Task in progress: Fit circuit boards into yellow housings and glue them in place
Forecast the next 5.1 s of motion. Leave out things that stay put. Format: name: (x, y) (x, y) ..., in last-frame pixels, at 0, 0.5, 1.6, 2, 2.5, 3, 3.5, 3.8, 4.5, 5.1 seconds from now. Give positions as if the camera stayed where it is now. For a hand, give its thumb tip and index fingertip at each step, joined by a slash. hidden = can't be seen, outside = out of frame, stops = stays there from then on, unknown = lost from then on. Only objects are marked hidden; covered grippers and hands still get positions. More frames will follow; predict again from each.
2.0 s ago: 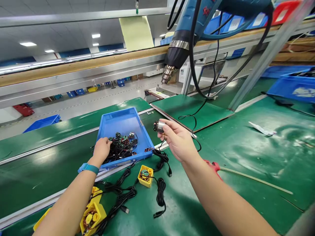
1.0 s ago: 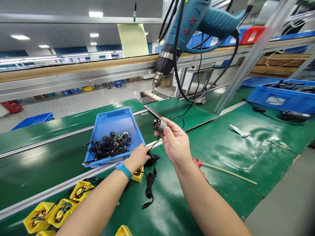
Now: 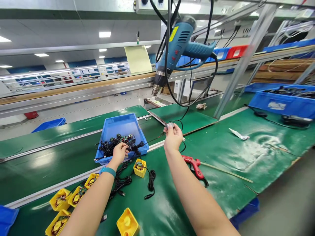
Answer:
metal motor coil with circuit board and black USB cable: (169, 127) (145, 165) outside outside outside outside (128, 229) (127, 228) (126, 225) (123, 226)
left hand: (130, 146)/(129, 145) (127, 193)/(121, 175) outside/(121, 233) outside/(123, 235) outside outside/(118, 205) (134, 235)/(125, 215) (130, 234)/(123, 217) (129, 233)/(121, 217) (122, 230)/(120, 218)
right hand: (169, 124)/(172, 123) (142, 173)/(149, 154) outside outside outside outside outside outside (125, 230)/(131, 232) (123, 232)/(127, 231)

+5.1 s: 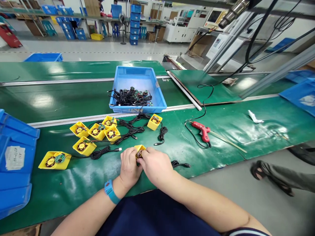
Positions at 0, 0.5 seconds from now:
right hand: (140, 159)/(143, 159) (144, 156)/(142, 152)

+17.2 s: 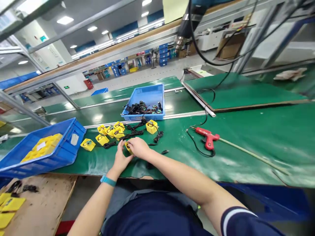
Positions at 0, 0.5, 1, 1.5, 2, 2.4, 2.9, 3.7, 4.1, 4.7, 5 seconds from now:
metal motor coil with circuit board and black USB cable: (128, 146) (141, 146) stops
yellow plastic housing: (128, 147) (142, 148) (141, 149) (139, 150) (139, 149) (140, 149) (139, 149) (140, 147) (141, 148) stops
left hand: (133, 153)/(123, 141) (139, 152)/(139, 143) (138, 152)/(138, 144) (138, 153)/(134, 142) (138, 152)/(136, 141) (138, 152)/(136, 141) (138, 151)/(134, 141) (138, 151)/(135, 142) (138, 151)/(135, 143) (140, 152)/(138, 142) (140, 152)/(138, 145)
right hand: (129, 145)/(128, 146) (139, 138)/(137, 139) (135, 142)/(134, 143) (138, 146)/(135, 145) (139, 147)/(137, 148) (139, 146)/(135, 144) (138, 147)/(137, 146) (137, 146)/(138, 145) (137, 148)/(137, 145) (136, 144)/(137, 144) (134, 145)/(137, 146)

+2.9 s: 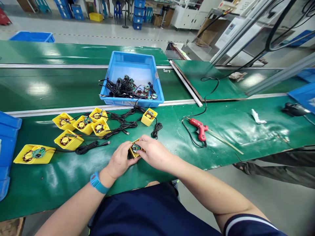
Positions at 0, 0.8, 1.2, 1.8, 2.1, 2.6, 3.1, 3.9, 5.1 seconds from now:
metal motor coil with circuit board and black USB cable: (135, 149) (136, 148) (137, 148) (138, 148) (138, 148) (137, 148) (137, 149) (138, 152) (139, 159)
yellow plastic housing: (135, 149) (136, 147) (137, 148) (138, 148) (138, 148) (137, 148) (137, 149) (138, 151) (140, 157)
left hand: (137, 156)/(133, 144) (139, 156)/(135, 145) (139, 156)/(135, 145) (140, 156)/(137, 144) (140, 156)/(138, 147) (141, 159)/(136, 144) (141, 158)/(137, 146) (140, 160)/(138, 150) (141, 166)/(140, 153)
right hand: (139, 151)/(136, 149) (136, 150)/(137, 148) (138, 152)/(137, 148) (138, 149)/(136, 146) (136, 151)/(137, 148) (137, 149)/(137, 147) (139, 152)/(137, 149) (139, 156)/(137, 154) (142, 161)/(140, 161)

